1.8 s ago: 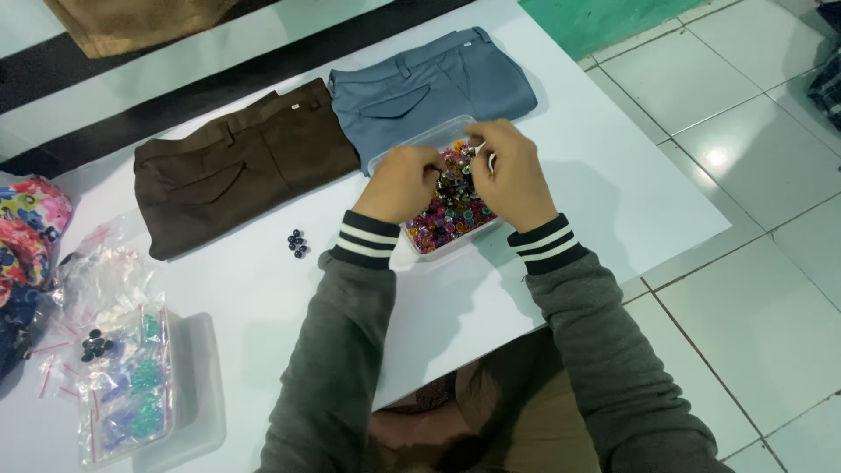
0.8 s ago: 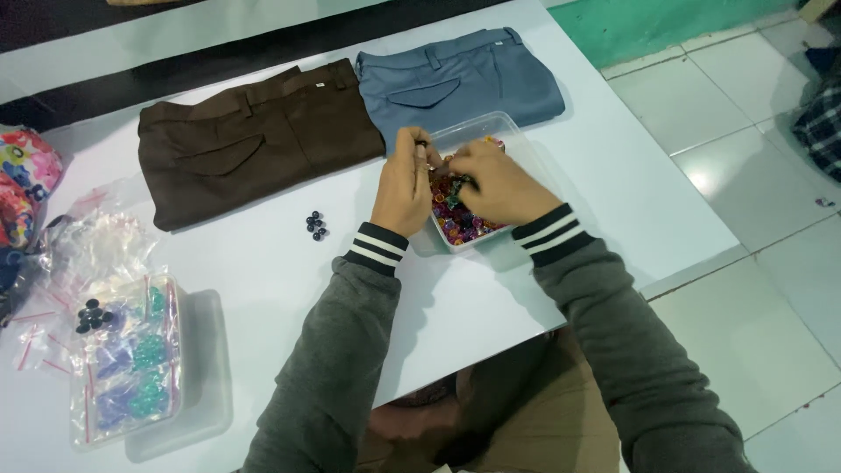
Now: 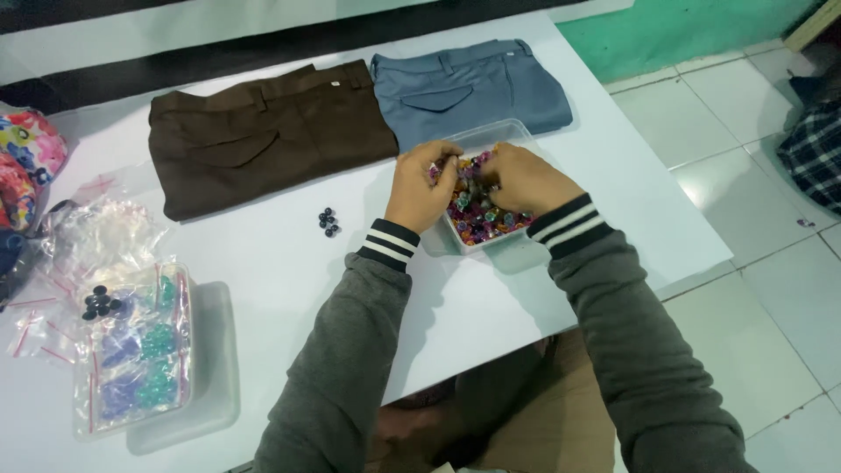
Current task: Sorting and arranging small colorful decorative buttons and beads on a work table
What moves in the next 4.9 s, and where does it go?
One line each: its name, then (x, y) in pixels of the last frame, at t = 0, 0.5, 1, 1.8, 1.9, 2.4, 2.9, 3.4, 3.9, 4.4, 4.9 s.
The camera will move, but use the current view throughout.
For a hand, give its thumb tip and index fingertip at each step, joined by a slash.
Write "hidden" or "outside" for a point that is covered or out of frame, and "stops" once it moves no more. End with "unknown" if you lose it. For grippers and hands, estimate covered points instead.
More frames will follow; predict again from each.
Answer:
left hand: (452, 157)/(464, 151) (462, 176)/(470, 173) (460, 172)/(468, 168) (461, 178)/(468, 169) (462, 178)/(469, 169) (462, 174)/(470, 168) (463, 177)/(470, 168) (451, 155)/(456, 145) (383, 231)/(385, 221) (330, 248)/(334, 243) (327, 249)/(330, 243)
right hand: (491, 196)/(487, 182) (485, 176)/(479, 163) (496, 165)/(487, 157) (501, 181)/(491, 173) (494, 170)/(486, 163) (503, 153)/(489, 134) (495, 166)/(489, 158) (474, 164)/(474, 154) (376, 235)/(384, 224) (344, 247)/(337, 235) (349, 238)/(342, 233)

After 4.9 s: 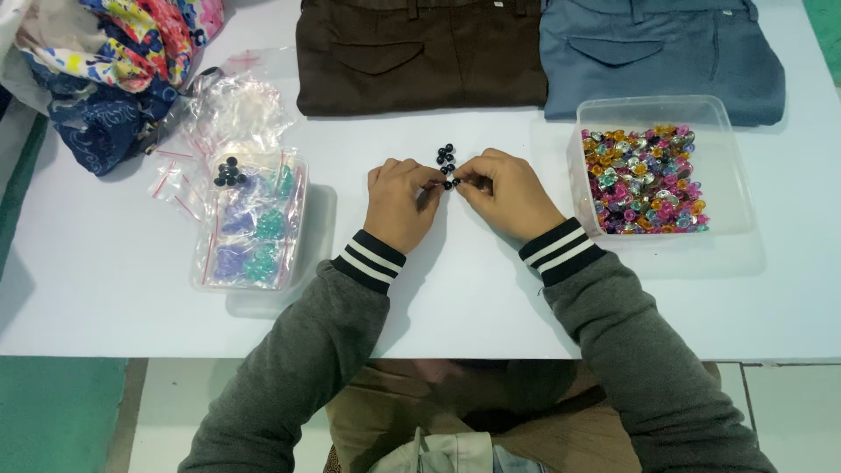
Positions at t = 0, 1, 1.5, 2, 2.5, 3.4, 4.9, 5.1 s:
small clear zip bag: hidden hidden hidden hidden hidden hidden (452, 86) (467, 77)
small clear zip bag: hidden hidden hidden hidden hidden hidden (432, 112) (411, 117)
left hand: (436, 190)/(442, 185) (429, 182)/(436, 162) (426, 178)/(431, 148) (424, 195)/(422, 167) (362, 313)/(357, 295) (224, 154)/(204, 125) (450, 109)/(437, 96) (423, 89)/(413, 75)
right hand: (464, 186)/(459, 179) (470, 176)/(451, 157) (476, 179)/(463, 147) (485, 178)/(475, 164) (487, 188)/(479, 182) (481, 185)/(473, 176) (477, 81)/(472, 87) (501, 75)/(495, 77)

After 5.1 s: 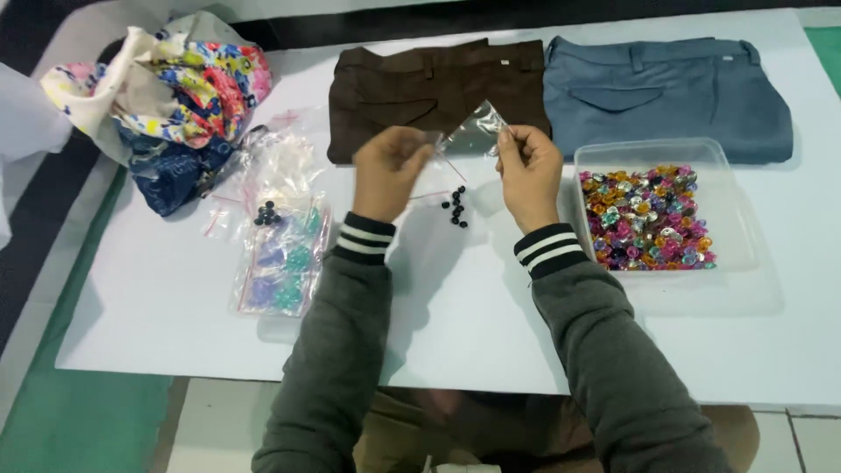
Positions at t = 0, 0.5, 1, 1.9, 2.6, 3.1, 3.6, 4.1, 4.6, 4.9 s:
small clear zip bag: (473, 135) (475, 158) (474, 164) (478, 152) (434, 161) (439, 161) (441, 170) (454, 184) (449, 183) (445, 183)
small clear zip bag: (423, 171) (225, 174) (221, 220) stops
left hand: (432, 148)/(424, 136) (234, 136)/(224, 133) (241, 242)/(240, 244) (454, 171)/(456, 170) (452, 174)/(449, 179) (454, 181)/(446, 188) (441, 190)/(436, 201) (457, 205)/(457, 151) (459, 198)/(452, 159) (460, 197)/(449, 159)
right hand: (504, 132)/(499, 134) (502, 149)/(499, 149) (500, 155)/(496, 157) (506, 151)/(503, 149) (452, 186)/(443, 174) (467, 175)/(460, 170) (463, 170)/(460, 170) (461, 174)/(462, 172) (460, 174)/(458, 177) (465, 165)/(460, 176)

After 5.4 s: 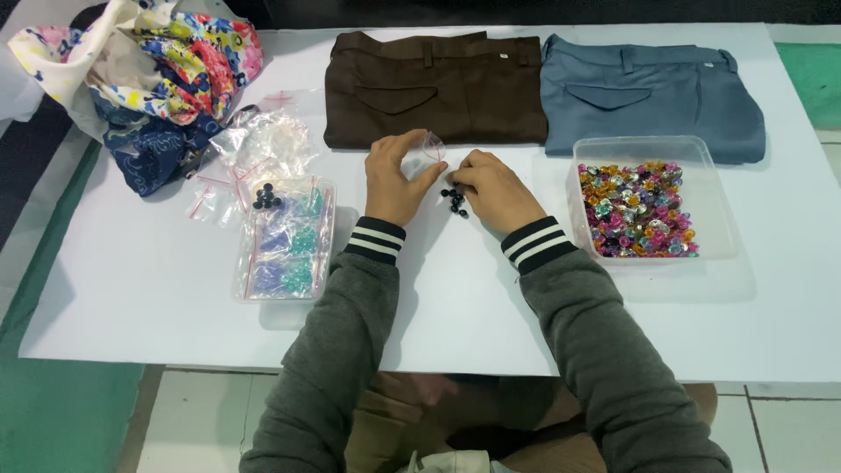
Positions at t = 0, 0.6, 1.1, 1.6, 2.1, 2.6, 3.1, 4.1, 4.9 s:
small clear zip bag: (423, 155) (444, 161) (434, 161) (421, 147) (425, 153) (428, 154) (438, 169) (425, 150) (447, 170)
bunch of black buttons: (455, 200) (455, 200) (455, 200) (455, 200) (455, 200) (455, 200) (455, 200) (460, 207) (437, 182)
left hand: (445, 167)/(425, 134) (470, 173)/(454, 136) (460, 163)/(443, 138) (443, 146)/(425, 127) (449, 154)/(433, 135) (454, 158)/(434, 135) (464, 176)/(446, 145) (446, 150)/(428, 132) (473, 179)/(454, 146)
right hand: (467, 186)/(449, 182) (481, 142)/(479, 130) (475, 159)/(465, 154) (448, 195)/(434, 192) (464, 174)/(453, 170) (472, 186)/(464, 181) (484, 166)/(479, 158) (466, 202)/(448, 201) (477, 161)/(469, 151)

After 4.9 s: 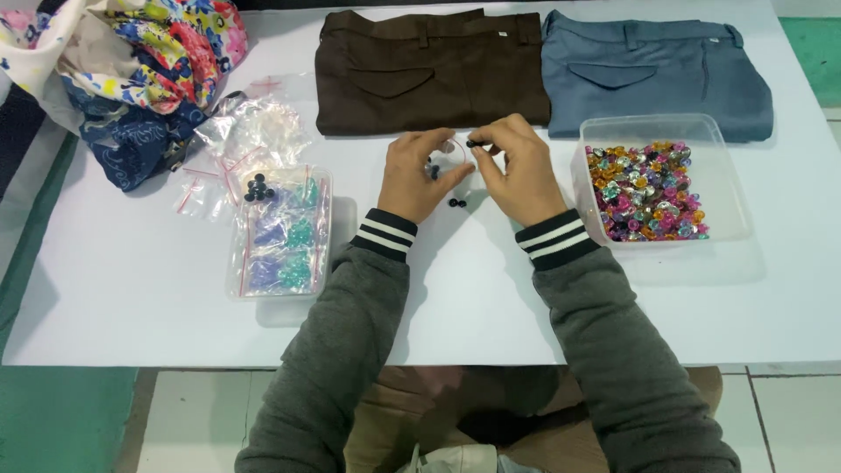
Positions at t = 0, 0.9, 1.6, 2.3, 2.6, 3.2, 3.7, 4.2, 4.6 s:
small clear zip bag: (445, 158) (436, 149) (464, 172) (461, 174) (452, 185) (460, 180) stops
bunch of black buttons: (435, 171) (425, 163) (453, 177) (465, 169) (454, 178) (475, 180) stops
left hand: (472, 167)/(452, 133) (463, 158)/(441, 126) (486, 189)/(481, 150) (447, 185)/(451, 169) (443, 188)/(441, 173) (451, 167)/(445, 173) (449, 179)/(447, 175) stops
right hand: (477, 148)/(469, 138) (474, 172)/(470, 165) (482, 163)/(476, 141) (470, 171)/(481, 173) (475, 181)/(460, 176) (479, 176)/(473, 173) (484, 182)/(472, 174) (469, 193)/(476, 169) (475, 181)/(480, 181)

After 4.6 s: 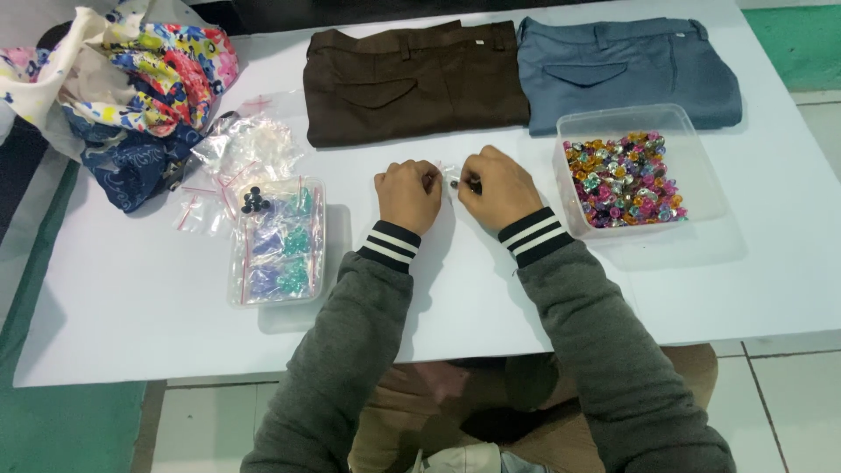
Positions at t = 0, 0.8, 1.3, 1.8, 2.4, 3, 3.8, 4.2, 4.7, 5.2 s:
small clear zip bag: (449, 181) (456, 197) (448, 185) (445, 183) (466, 206) (457, 194) (269, 229) (274, 241) stops
bunch of black buttons: (463, 185) (454, 209) (452, 197) (449, 188) (463, 222) (447, 208) (249, 231) (254, 236) (260, 243) (260, 243)
left hand: (436, 180)/(435, 178) (448, 181)/(442, 181) (437, 173)/(428, 182) (432, 179)/(421, 183) (457, 192)/(460, 181) (443, 203)/(436, 180) (262, 225)/(232, 210) (267, 236)/(257, 203) (388, 272)/(394, 240) (518, 271)/(510, 227)
right hand: (461, 183)/(466, 184) (463, 177)/(467, 176) (460, 188)/(459, 184) (454, 183)/(467, 168) (465, 197)/(467, 185) (478, 180)/(484, 192) (281, 240)/(299, 234) (272, 264)/(280, 223) (395, 251)/(398, 207) (556, 294)/(556, 271)

